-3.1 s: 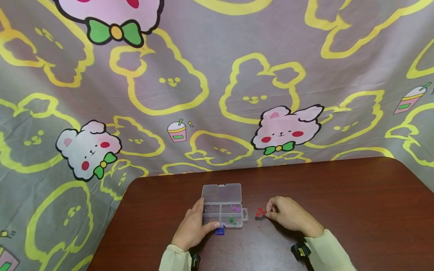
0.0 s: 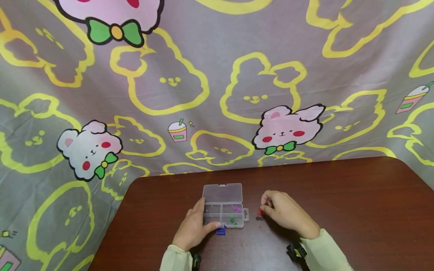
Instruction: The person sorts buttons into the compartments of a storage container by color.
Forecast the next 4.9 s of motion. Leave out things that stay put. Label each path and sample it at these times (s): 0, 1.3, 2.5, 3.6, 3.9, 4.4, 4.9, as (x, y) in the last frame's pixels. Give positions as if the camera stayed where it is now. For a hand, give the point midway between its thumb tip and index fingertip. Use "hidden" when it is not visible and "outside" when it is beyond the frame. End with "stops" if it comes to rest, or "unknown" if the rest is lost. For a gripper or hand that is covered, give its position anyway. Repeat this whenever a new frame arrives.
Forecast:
purple button: (261, 205) (246, 207) (238, 207) hidden hidden hidden hidden
right hand: (262, 207) (245, 208) (237, 208) (232, 209) stops

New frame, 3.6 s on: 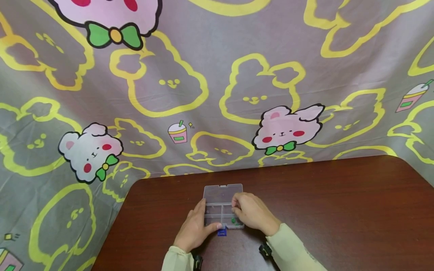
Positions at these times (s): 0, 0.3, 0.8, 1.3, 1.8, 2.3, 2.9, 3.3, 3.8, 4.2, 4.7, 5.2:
right hand: (233, 210) (233, 210) (233, 210) (233, 210) (233, 210) (233, 209) (239, 206) (245, 203) (251, 202) (256, 202) (261, 204) (263, 206)

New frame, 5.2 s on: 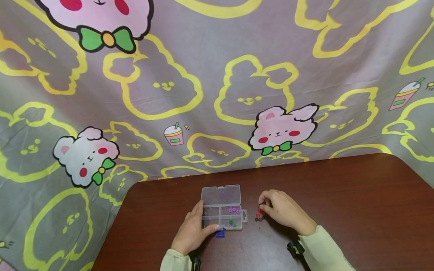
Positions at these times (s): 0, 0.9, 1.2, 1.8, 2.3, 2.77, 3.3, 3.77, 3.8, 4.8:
red button: (258, 211) (258, 210) (258, 210) (259, 210) (258, 210) (259, 209) (260, 209) (260, 208) (260, 208) (248, 206)
right hand: (260, 206) (259, 208) (259, 209) (259, 210) (260, 211) (261, 210) (261, 209) (261, 207) (261, 207) (249, 205)

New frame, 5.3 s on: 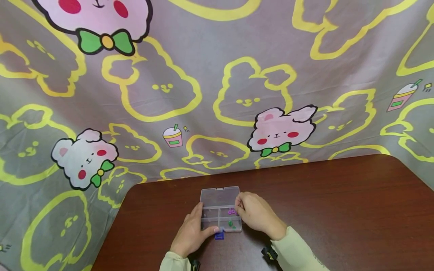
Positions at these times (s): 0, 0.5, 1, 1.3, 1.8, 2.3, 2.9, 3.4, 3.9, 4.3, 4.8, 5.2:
right hand: (237, 208) (229, 211) (221, 213) (218, 213) (215, 213) (213, 214) (214, 215) (214, 215) (215, 214) (218, 212) (224, 211) (230, 211)

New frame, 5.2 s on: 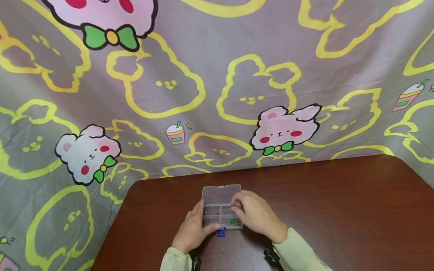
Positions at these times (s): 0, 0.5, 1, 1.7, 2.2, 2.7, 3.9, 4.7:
right hand: (232, 209) (241, 208) (251, 204) (258, 206) (261, 209) (262, 211) (263, 213) (266, 211)

